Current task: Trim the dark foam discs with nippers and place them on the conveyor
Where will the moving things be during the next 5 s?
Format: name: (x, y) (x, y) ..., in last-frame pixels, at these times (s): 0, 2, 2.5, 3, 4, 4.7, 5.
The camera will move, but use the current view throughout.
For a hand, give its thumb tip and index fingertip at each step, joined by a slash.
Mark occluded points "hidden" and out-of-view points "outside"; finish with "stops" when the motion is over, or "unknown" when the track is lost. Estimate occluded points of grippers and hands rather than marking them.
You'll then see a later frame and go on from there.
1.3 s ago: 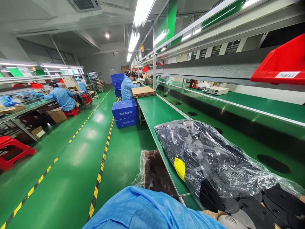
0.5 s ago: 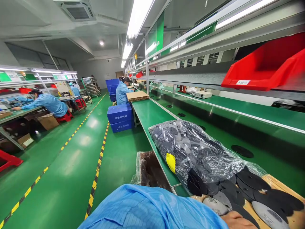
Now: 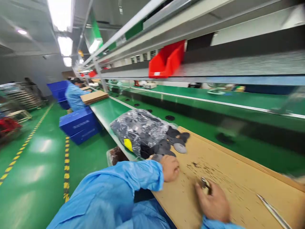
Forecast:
metal nippers: (205, 185) hidden hidden (211, 168) (200, 166) (200, 168) (207, 168)
curved dark foam piece: hidden hidden hidden (183, 152) (187, 152) (187, 152) (189, 150)

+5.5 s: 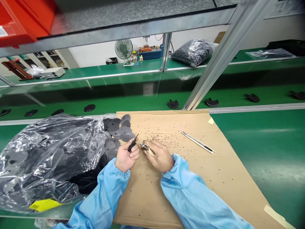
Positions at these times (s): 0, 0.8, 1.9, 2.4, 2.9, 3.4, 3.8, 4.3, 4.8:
metal nippers: (147, 149) (145, 152) hidden (156, 133) (152, 148) (156, 144) (156, 143) (158, 144) (157, 146)
curved dark foam piece: (133, 143) (136, 146) (126, 137) (130, 141) (133, 145) (138, 145) (138, 145) (140, 146) (141, 147)
flat dark foam disc: hidden hidden hidden (147, 133) (144, 149) (145, 146) stops
left hand: (134, 140)/(138, 139) (136, 141)/(139, 138) (129, 139)/(124, 137) unknown
right hand: (146, 150)/(142, 143) (148, 155)/(141, 148) (128, 144)/(130, 133) (148, 135)/(149, 131) (146, 149)/(147, 146) (146, 144)/(149, 145) (145, 145)/(149, 141) (146, 145)/(152, 142) (146, 144)/(152, 143)

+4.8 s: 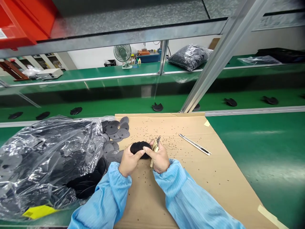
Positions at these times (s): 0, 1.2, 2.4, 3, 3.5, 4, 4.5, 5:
metal nippers: (155, 148) (156, 148) (168, 141) (165, 142) (165, 143) (164, 144) (145, 151) (143, 153)
curved dark foam piece: (139, 149) (139, 145) (115, 111) stops
curved dark foam piece: (157, 107) (157, 107) (157, 107) (151, 105) (151, 105) (144, 106) (125, 148) (126, 148)
left hand: (144, 150)/(143, 144) (140, 146)/(139, 142) (154, 108)/(152, 109) (150, 109)/(146, 106) (153, 110)/(150, 106) (144, 106)/(135, 99) (126, 141)/(125, 139) (129, 142)/(128, 142)
right hand: (144, 147)/(151, 145) (148, 146)/(149, 144) (160, 138)/(161, 137) (158, 139)/(159, 138) (158, 140)/(159, 139) (158, 140)/(160, 135) (143, 153)/(142, 143) (141, 153)/(140, 146)

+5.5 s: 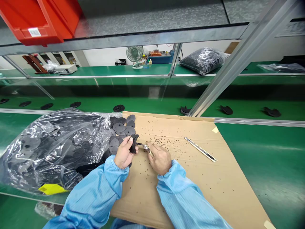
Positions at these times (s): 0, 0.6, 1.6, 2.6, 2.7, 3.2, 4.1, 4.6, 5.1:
metal nippers: (148, 149) (151, 148) (147, 152) (141, 156) (141, 156) (153, 149) (143, 142) (140, 152) (153, 144)
curved dark foam piece: (134, 142) (133, 139) (131, 144) (133, 151) (133, 151) (133, 137) (118, 130) (134, 139) (138, 143)
flat dark foam disc: hidden hidden hidden hidden hidden hidden (135, 142) (137, 140) (143, 144)
left hand: (134, 138)/(134, 137) (133, 139)/(131, 134) (132, 138)/(132, 135) (137, 141)/(138, 141) (137, 141)/(138, 141) (132, 137)/(131, 133) (118, 133)/(118, 133) (135, 141)/(134, 138) (139, 144)/(139, 137)
right hand: (150, 152)/(145, 143) (149, 149)/(147, 143) (145, 153)/(142, 146) (145, 159)/(139, 148) (145, 159)/(139, 149) (151, 149)/(148, 143) (138, 144)/(137, 138) (140, 150)/(135, 145) (146, 143)/(147, 143)

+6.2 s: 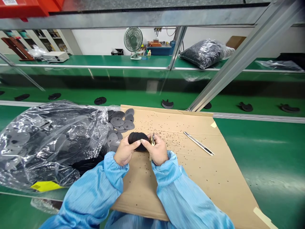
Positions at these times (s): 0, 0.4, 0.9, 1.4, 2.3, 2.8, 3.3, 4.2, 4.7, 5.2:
metal nippers: (153, 140) (148, 146) (149, 147) (150, 140) (156, 111) (158, 102) (153, 117) (156, 145) (150, 142) (149, 143)
curved dark foam piece: (138, 141) (138, 138) (139, 140) (135, 136) (124, 96) stops
curved dark foam piece: (167, 104) (167, 104) (167, 104) (167, 104) (158, 101) (158, 103) (149, 118) (133, 134) (134, 136) (135, 137)
left hand: (141, 140)/(141, 135) (137, 135)/(139, 135) (138, 136)/(142, 141) (138, 136)/(133, 129) (140, 135)/(138, 133) (141, 136)/(138, 133) (140, 138)/(135, 128) (136, 135)/(134, 134) (137, 137)/(135, 135) (137, 137)/(136, 135)
right hand: (143, 140)/(145, 139) (142, 143)/(139, 141) (144, 142)/(140, 141) (142, 139)/(143, 134) (155, 102)/(156, 98) (156, 106)/(159, 100) (143, 116)/(146, 114) (147, 147)/(155, 135) (148, 145)/(149, 135) (148, 146)/(147, 136)

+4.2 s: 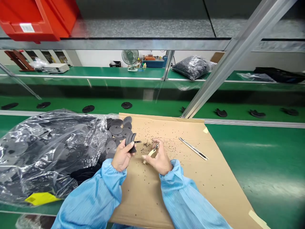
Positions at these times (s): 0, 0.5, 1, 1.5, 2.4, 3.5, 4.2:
metal nippers: (152, 151) (147, 149) (147, 149) (147, 150) (144, 155) (141, 157) (152, 149)
curved dark foam piece: (131, 141) (132, 143) (133, 143) (132, 144) (132, 148) (134, 151) (129, 144)
left hand: (134, 142)/(132, 141) (135, 143)/(133, 142) (135, 144)/(134, 142) (136, 144)/(134, 143) (134, 142)/(134, 140) (136, 143)/(136, 142) (127, 139)/(127, 136)
right hand: (144, 154)/(152, 141) (145, 152)/(146, 141) (145, 152)/(145, 143) (150, 153)/(145, 144) (144, 157)/(140, 147) (143, 161)/(138, 150) (149, 149)/(147, 142)

